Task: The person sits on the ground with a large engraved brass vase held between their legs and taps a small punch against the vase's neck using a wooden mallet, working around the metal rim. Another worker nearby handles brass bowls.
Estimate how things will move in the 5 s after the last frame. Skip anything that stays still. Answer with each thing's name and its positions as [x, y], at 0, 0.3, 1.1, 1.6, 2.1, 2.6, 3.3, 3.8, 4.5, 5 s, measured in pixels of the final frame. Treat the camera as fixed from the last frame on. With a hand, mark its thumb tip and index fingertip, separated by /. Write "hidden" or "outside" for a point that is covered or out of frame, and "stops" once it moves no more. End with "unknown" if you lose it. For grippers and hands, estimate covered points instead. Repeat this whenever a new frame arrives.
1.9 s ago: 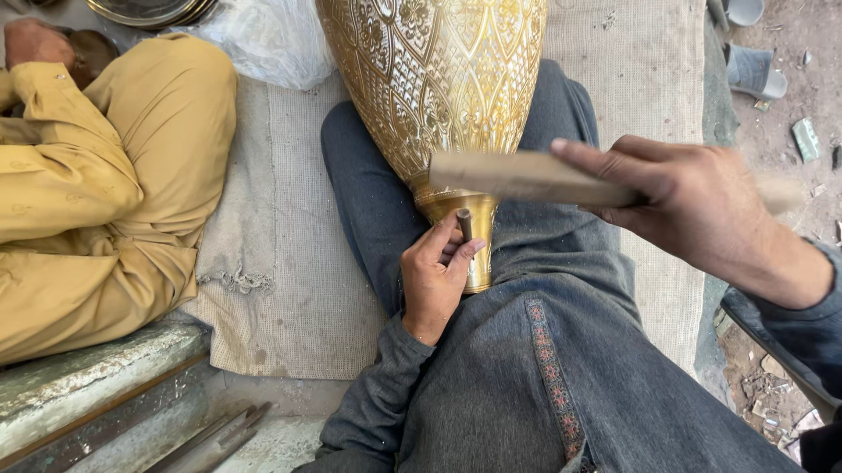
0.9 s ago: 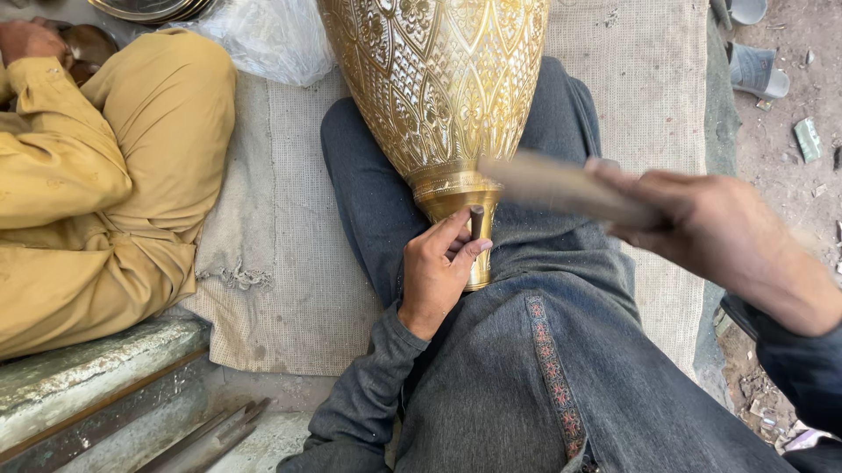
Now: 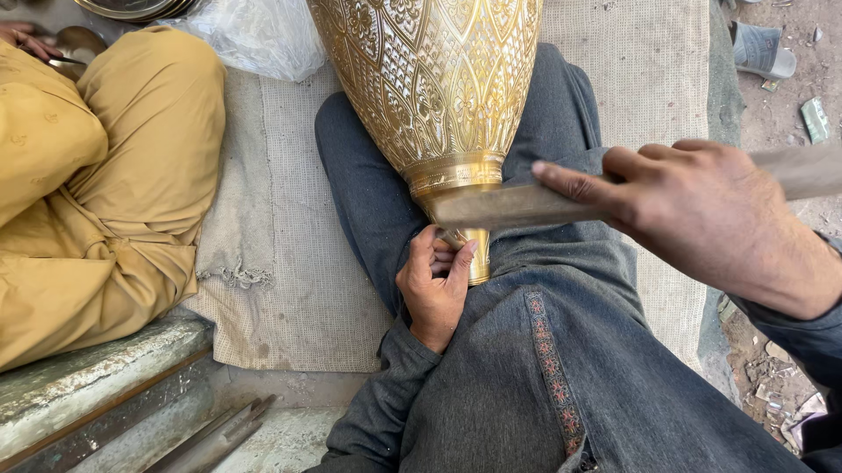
wooden mallet stick: [645, 191] [634, 189] [639, 182] [643, 207] [649, 211] [646, 203] [638, 237] [650, 225] [647, 204] [659, 202]
small metal punch: [454, 239] [454, 240] [464, 231] [476, 231] [479, 230] [485, 231] [496, 215] [513, 220] [487, 214] [502, 219]
left hand: [473, 245]/[444, 226] [476, 247]/[450, 223] [481, 241]/[468, 209] [489, 243]/[477, 209] [490, 243]/[478, 209] [496, 247]/[488, 209] [494, 234]/[504, 192] [507, 238]/[522, 199] [494, 234]/[494, 189] [502, 238]/[507, 199]
right hand: [593, 223]/[543, 160] [586, 213]/[527, 171] [613, 224]/[599, 141] [607, 239]/[574, 179] [615, 248]/[582, 185] [616, 239]/[607, 162] [612, 252]/[637, 183] [618, 248]/[646, 185] [613, 230]/[644, 147] [620, 221]/[639, 171]

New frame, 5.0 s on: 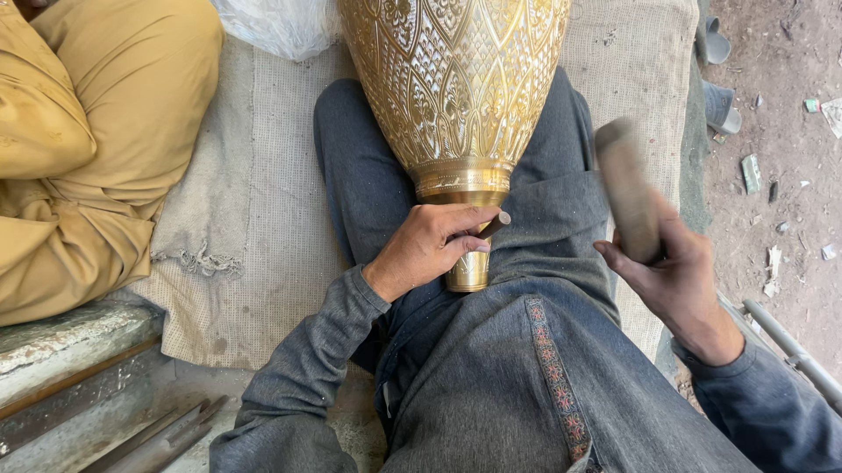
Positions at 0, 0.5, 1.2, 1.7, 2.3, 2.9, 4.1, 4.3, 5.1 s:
wooden mallet stick: [638, 230] [629, 233] [634, 235] [623, 215] [624, 217] [638, 226] [635, 216] [613, 210] [609, 185]
small metal punch: [492, 230] [472, 225] [483, 239] [471, 232] [467, 236] [460, 241] [448, 237] [453, 242] [433, 242]
left hand: [489, 249]/[499, 211] [478, 245]/[479, 203] [479, 255]/[495, 222] [477, 251]/[478, 213] [474, 252]/[474, 215] [466, 259]/[467, 222] [461, 253]/[452, 218] [464, 258]/[458, 225] [450, 246]/[427, 225]
right hand: [600, 244]/[624, 199] [591, 255]/[578, 193] [597, 254]/[619, 205] [592, 242]/[611, 162] [600, 254]/[585, 189] [605, 255]/[598, 185] [573, 247]/[526, 190] [573, 248]/[546, 176] [559, 211]/[508, 152]

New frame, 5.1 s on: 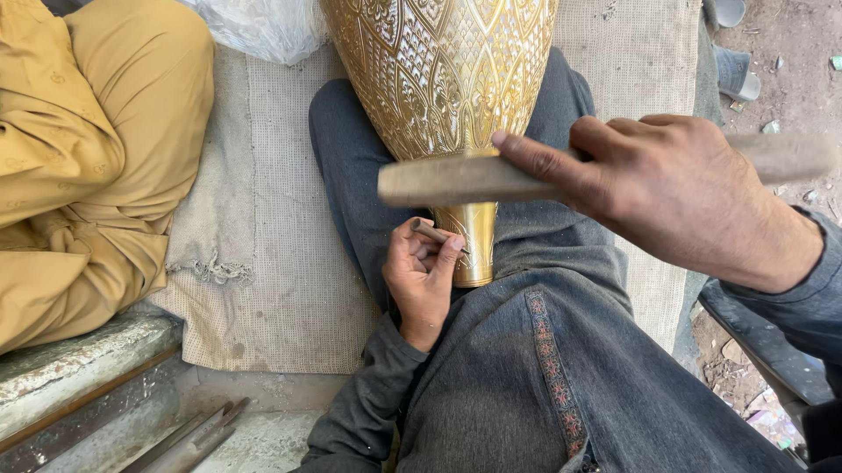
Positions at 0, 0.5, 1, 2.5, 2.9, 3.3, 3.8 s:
wooden mallet stick: [612, 168] [630, 168] [639, 192] [626, 228] [632, 233] [620, 231] [624, 249]
small metal punch: [438, 236] [443, 234] [466, 229] [470, 228] [484, 230] [483, 238] [501, 243]
left hand: [455, 239]/[431, 220] [461, 235]/[440, 223] [477, 237]/[463, 198] [477, 243]/[476, 206] [485, 248]/[493, 205] [482, 254]/[497, 217] [494, 265]/[517, 232]
right hand: [562, 197]/[505, 141] [567, 190]/[491, 158] [589, 234]/[556, 170] [593, 247]/[591, 186] [602, 256]/[634, 188] [600, 254]/[610, 195] [610, 271]/[603, 221]

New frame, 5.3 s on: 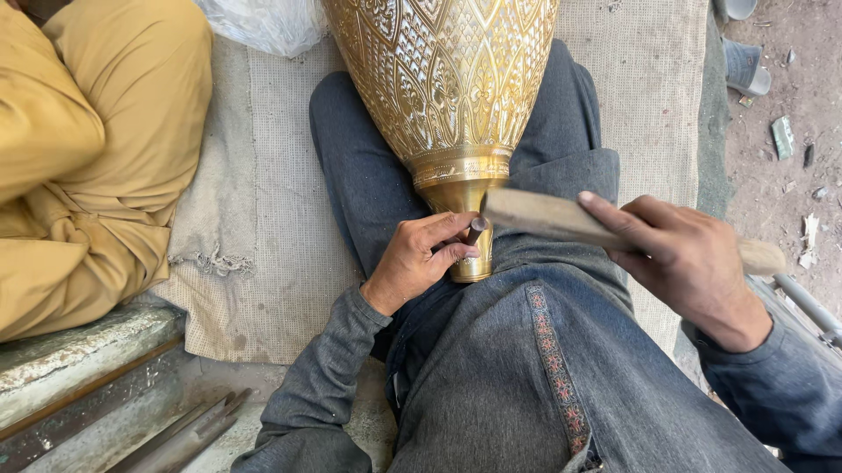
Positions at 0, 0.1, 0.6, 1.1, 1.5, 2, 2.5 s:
wooden mallet stick: [631, 231] [637, 223] [619, 179] [606, 170] [573, 189] [610, 194] [642, 175]
small metal punch: [472, 235] [474, 238] [459, 230] [431, 238] [437, 245] [445, 241] [451, 236]
left hand: [475, 253]/[480, 215] [476, 252]/[480, 220] [472, 247]/[463, 211] [450, 241]/[427, 222] [457, 244]/[429, 226] [467, 244]/[449, 235] [463, 243]/[443, 215]
right hand: [598, 259]/[586, 207] [602, 250]/[620, 173] [586, 208]/[577, 131] [557, 214]/[504, 152] [529, 227]/[468, 174] [556, 223]/[499, 184] [602, 230]/[574, 142]

